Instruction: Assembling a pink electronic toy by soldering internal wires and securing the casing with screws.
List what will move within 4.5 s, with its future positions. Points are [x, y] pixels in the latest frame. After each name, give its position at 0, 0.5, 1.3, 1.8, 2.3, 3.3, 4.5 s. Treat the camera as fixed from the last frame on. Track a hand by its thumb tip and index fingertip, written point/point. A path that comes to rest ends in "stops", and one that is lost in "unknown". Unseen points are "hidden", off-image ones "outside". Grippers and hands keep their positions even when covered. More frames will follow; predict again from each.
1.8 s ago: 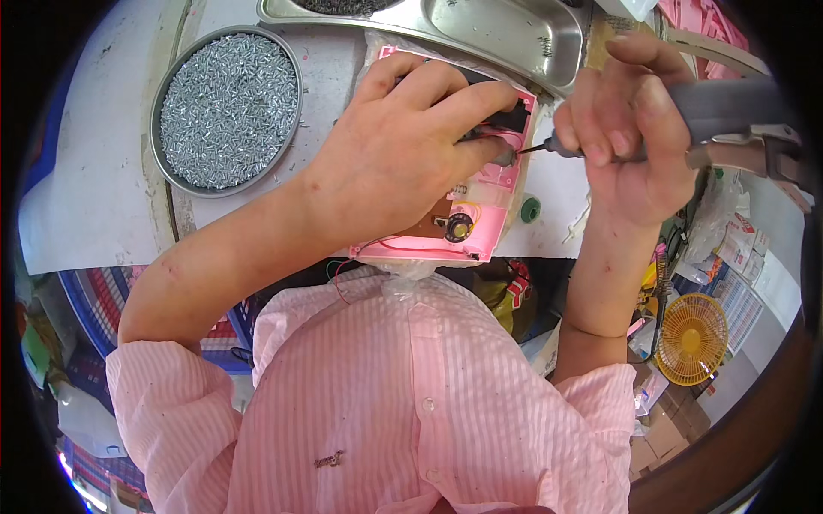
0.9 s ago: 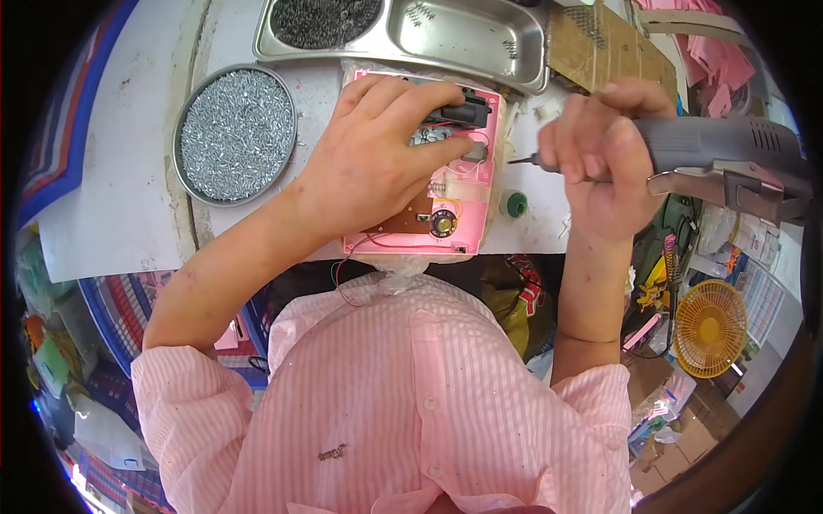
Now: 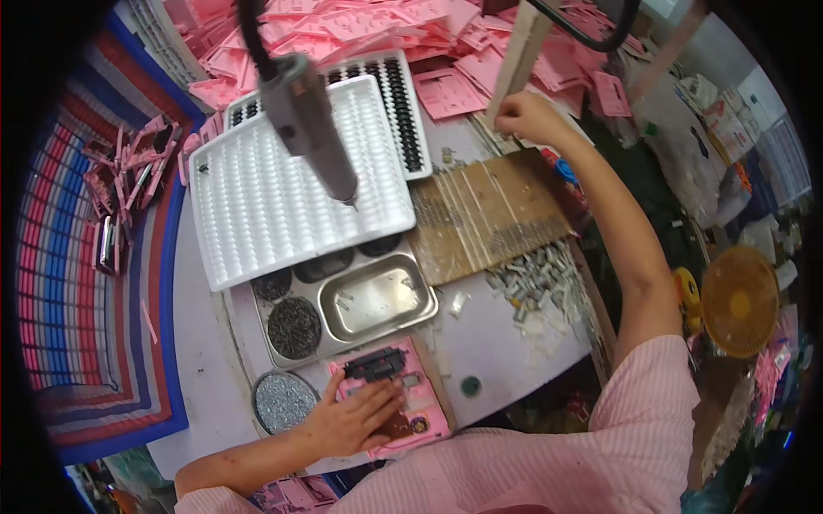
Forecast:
pink plastic back cover: [450, 93] [441, 77] [459, 91] [468, 100] [585, 162] [518, 338] [489, 347]
black-handled soldering iron: hidden hidden hidden hidden hidden [653, 338] [682, 319]
left hand: [387, 437]/[398, 395] [395, 439]/[408, 393] [402, 437]/[415, 389] [401, 430]/[412, 383] [406, 438]/[395, 387] [358, 378]/[352, 374] [380, 377]/[373, 377]
right hand: [500, 124]/[499, 121] [464, 76]/[461, 75] [459, 119]/[460, 109] [482, 67]/[477, 59] [633, 130]/[619, 124] [578, 336]/[579, 304] [706, 326]/[700, 320]

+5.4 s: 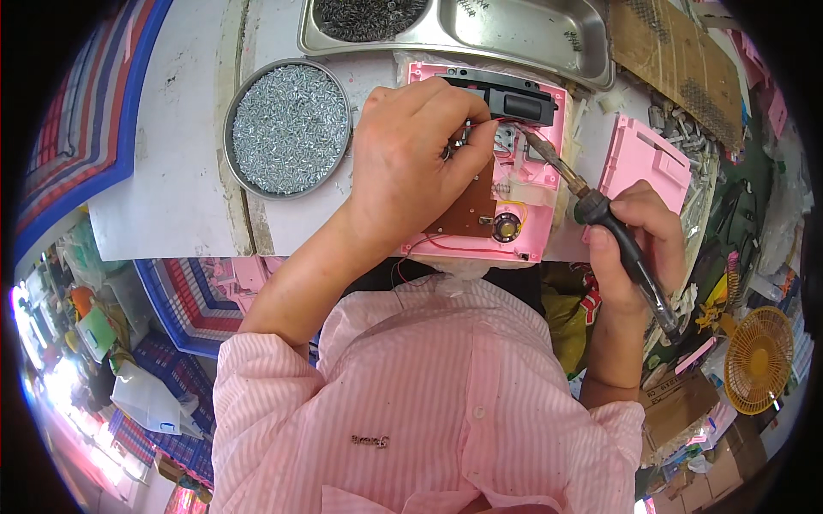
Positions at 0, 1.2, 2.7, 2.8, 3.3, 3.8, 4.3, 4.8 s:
pink plastic back cover: [643, 173] [643, 173] [617, 184] [628, 192] [699, 203] [619, 144] [507, 157] [481, 159]
black-handled soldering iron: [604, 221] [632, 253] [733, 329] [733, 329] hidden hidden hidden hidden
left hand: [483, 125]/[480, 123] [486, 127]/[479, 126] [465, 120]/[457, 117] [473, 124]/[466, 119] [473, 127]/[470, 114] [514, 202]/[502, 95] [465, 185]/[442, 93] [424, 205]/[406, 154]
right hand: [589, 228]/[619, 204] [621, 269]/[652, 249] [668, 223]/[679, 218] [657, 223]/[670, 210] [721, 254]/[710, 227] [675, 195]/[660, 164] [534, 213]/[586, 157] [519, 212]/[536, 137]

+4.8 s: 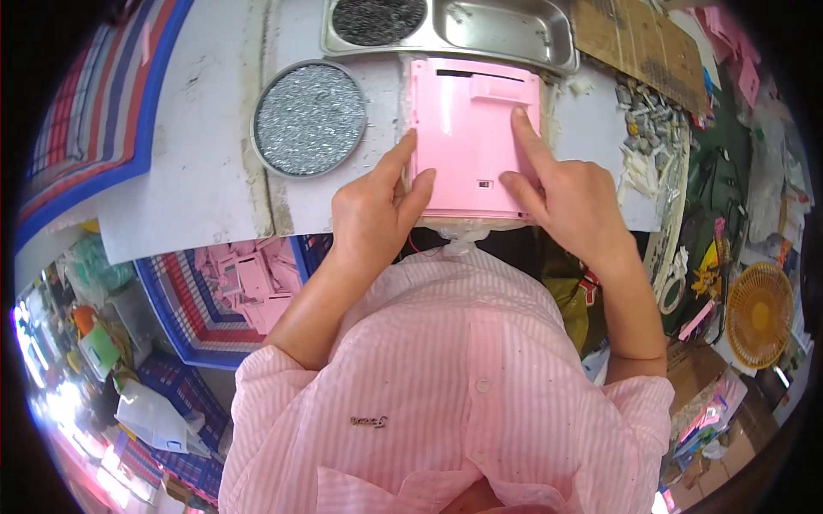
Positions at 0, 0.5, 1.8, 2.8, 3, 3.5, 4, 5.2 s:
grey electric screwdriver: hidden hidden [707, 257] [731, 296] [728, 292] [715, 284] [726, 255] [713, 193]
left hand: [428, 181]/[410, 139] [328, 114]/[317, 115] [310, 112]/[305, 110] [514, 235]/[516, 222] [514, 234]/[517, 221] [521, 233]/[519, 218] [500, 188]/[495, 182] [506, 173]/[510, 163]

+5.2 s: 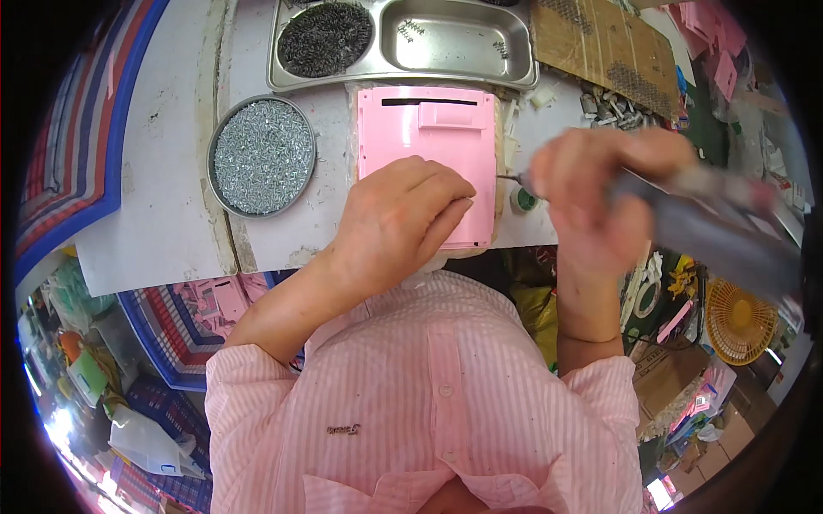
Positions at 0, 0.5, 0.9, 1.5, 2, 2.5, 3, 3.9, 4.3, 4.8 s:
grey electric screwdriver: [682, 221] [697, 134] [659, 85] [640, 59] [537, 104] outside outside [408, 80] [432, 97] [407, 154]
left hand: [460, 201]/[463, 191] [378, 141]/[376, 116] [280, 148]/[271, 150] [370, 177]/[354, 164] [402, 183]/[395, 169] [285, 148]/[280, 149] [348, 171]/[332, 164] [321, 163]/[311, 152] [299, 152]/[291, 146] [371, 194]/[357, 184]
right hand: [603, 201]/[605, 136] [633, 102]/[632, 63] [553, 51]/[559, 29] [537, 46]/[550, 20] [479, 162]/[441, 52] [359, 8]/outside [328, 25]/outside [308, 127]/[312, 58] [309, 143]/[335, 98] [334, 253]/[321, 98]

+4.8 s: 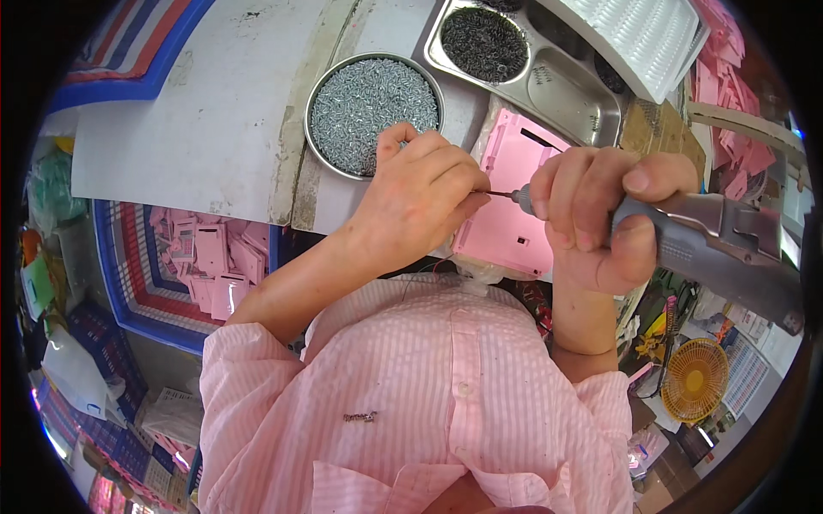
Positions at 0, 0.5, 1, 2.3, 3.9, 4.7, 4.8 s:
grey electric screwdriver: [682, 242] [626, 313] [708, 368] [751, 209] stops
pink plastic back cover: [512, 199] [512, 199] [535, 214] hidden hidden hidden hidden
left hand: [478, 202]/[479, 189] [424, 153]/[442, 129] [587, 192]/[596, 168] unknown
right hand: [642, 271]/[644, 173] [517, 298]/[537, 255] [722, 423]/[714, 397] [711, 228]/[746, 235] [583, 279]/[591, 259] [501, 306]/[522, 255] [501, 296]/[520, 251]

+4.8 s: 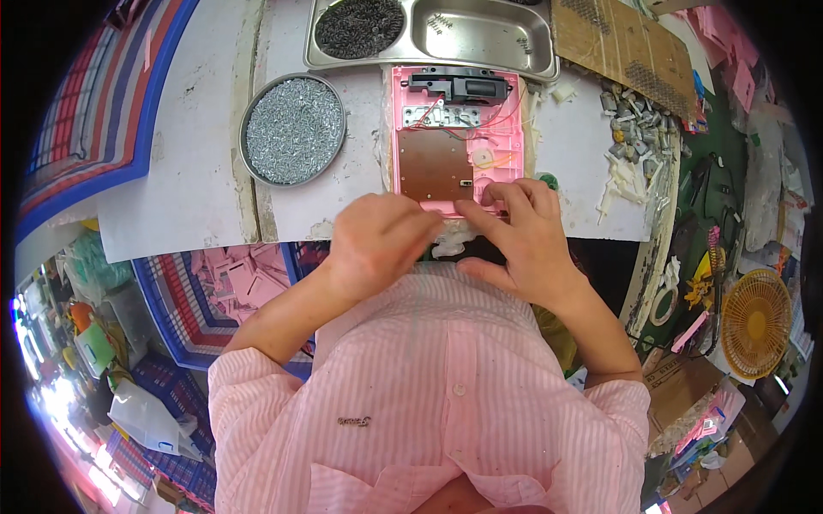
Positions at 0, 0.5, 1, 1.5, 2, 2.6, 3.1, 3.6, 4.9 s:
left hand: [427, 232]/[436, 221] [401, 267]/[398, 259] [417, 235]/[417, 218] [421, 242]/[427, 225] [411, 229]/[421, 212] [405, 229]/[416, 208] [402, 233]/[415, 210] [398, 233]/[409, 213] [473, 191]/[484, 193]
right hand: [470, 263]/[473, 208] [417, 230]/[420, 216] outside unknown

